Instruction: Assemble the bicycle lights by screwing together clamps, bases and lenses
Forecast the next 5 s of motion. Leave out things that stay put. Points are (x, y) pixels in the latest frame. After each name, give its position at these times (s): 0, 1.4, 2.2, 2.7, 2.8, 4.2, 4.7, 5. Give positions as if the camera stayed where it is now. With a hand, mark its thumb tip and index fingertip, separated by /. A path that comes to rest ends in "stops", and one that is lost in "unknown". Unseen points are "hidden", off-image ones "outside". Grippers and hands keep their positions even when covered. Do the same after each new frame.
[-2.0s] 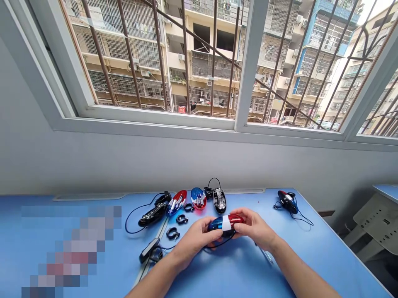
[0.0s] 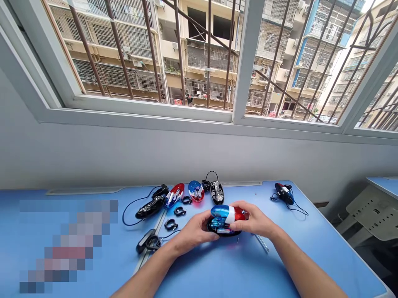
red, white and blue lens cover: (229, 214) (244, 198) (232, 190) (229, 191) stops
black oval light base with wired switch: (225, 228) (224, 227) (224, 226) (223, 227) (223, 227) (214, 214) (216, 217) (215, 217)
small metal screw: (237, 241) (237, 241) (237, 241) (237, 241) (237, 241) (239, 238) (240, 193) (228, 185)
left hand: (217, 240)/(224, 220) (218, 240)/(224, 223) (217, 240)/(224, 223) (218, 240)/(224, 222) (218, 239)/(224, 221) (212, 216)/(214, 216) (213, 221)/(216, 215) (213, 221)/(216, 215)
right hand: (229, 227)/(227, 211) (246, 191)/(244, 197) (235, 190)/(237, 188) unknown

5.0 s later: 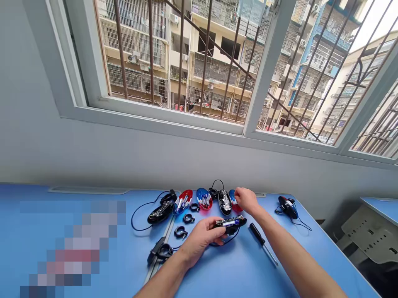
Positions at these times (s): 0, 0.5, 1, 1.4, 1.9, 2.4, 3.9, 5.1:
black oval light base with wired switch: (228, 225) (224, 217) (225, 215) (228, 219) (229, 224) (232, 228) (236, 256) (237, 263)
blue and silver battery: hidden hidden hidden hidden hidden (233, 223) (238, 250) (240, 255)
left hand: (227, 229)/(227, 223) (225, 221)/(226, 218) (222, 219)/(225, 216) (226, 224)/(226, 218) (228, 233)/(227, 221) (229, 240)/(230, 220) (228, 271)/(235, 250) (237, 281)/(239, 256)
right hand: (233, 194)/(234, 191) (249, 217)/(248, 224) (225, 237)/(223, 238) (248, 210)/(247, 214) (239, 198)/(236, 201) (244, 238)/(240, 215) (249, 255)/(243, 242) (245, 249)/(230, 250)

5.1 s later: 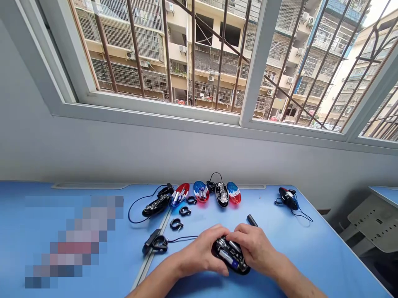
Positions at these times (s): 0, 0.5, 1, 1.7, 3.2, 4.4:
blue and silver battery: (234, 248) (234, 248) (235, 247) (235, 249) (234, 242) (239, 227)
right hand: (240, 242)/(225, 242) (239, 240)/(226, 242) (236, 237)/(227, 242) (235, 237)/(228, 243) (236, 246)/(233, 245) (243, 229)/(241, 228)

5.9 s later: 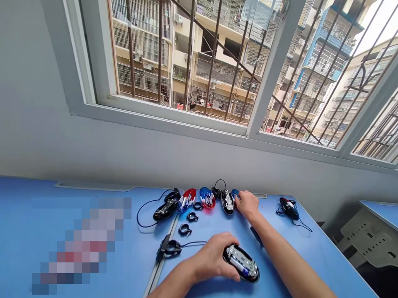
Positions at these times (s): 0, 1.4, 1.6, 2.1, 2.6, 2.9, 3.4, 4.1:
black oval light base with wired switch: (241, 262) (239, 242) (240, 241) (246, 240) (248, 251) (244, 258) (239, 260) (238, 266)
left hand: (248, 282)/(241, 254) (229, 255)/(236, 226) (228, 257)/(239, 230) (234, 268)/(246, 228) (235, 281)/(247, 232) (236, 296)/(246, 231) (232, 284)/(243, 227) (229, 297)/(241, 229)
right hand: (237, 197)/(238, 199) (247, 254)/(242, 235) (247, 250)/(243, 230) (255, 228)/(252, 219) (251, 231)/(244, 225) (246, 236)/(243, 230) (249, 238)/(243, 233) (251, 246)/(243, 241)

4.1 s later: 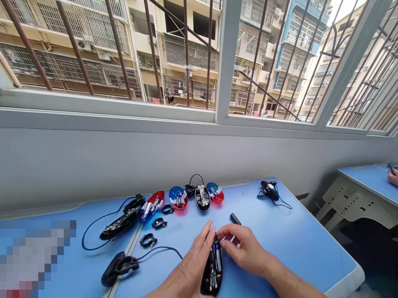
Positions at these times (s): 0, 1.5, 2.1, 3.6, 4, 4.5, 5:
black oval light base with wired switch: (212, 266) (213, 259) (214, 257) (214, 258) (214, 257) (214, 256) (211, 255)
left hand: outside/(214, 226) (212, 290)/(212, 219) (209, 284)/(211, 221) (209, 287)/(213, 222) (210, 285)/(216, 223) (211, 284)/(219, 223) (207, 281)/(212, 220)
right hand: (224, 243)/(214, 239) (225, 248)/(209, 241) (228, 235)/(216, 239) (226, 236)/(217, 240) (224, 233)/(218, 242) (224, 233)/(219, 241) (226, 240)/(211, 236)

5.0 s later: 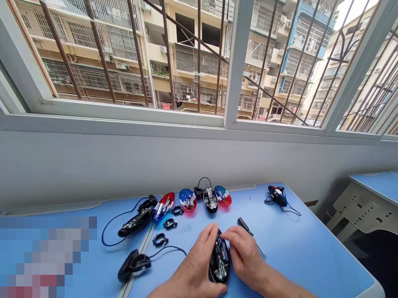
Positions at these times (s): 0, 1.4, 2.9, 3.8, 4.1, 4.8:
left hand: (215, 285)/(220, 223) (218, 294)/(222, 227) (220, 292)/(225, 227) (224, 292)/(226, 226) stops
right hand: (234, 244)/(219, 239) (232, 238)/(224, 243) (234, 236)/(227, 245) (235, 240)/(223, 245) (235, 241)/(224, 245) (235, 238)/(226, 247)

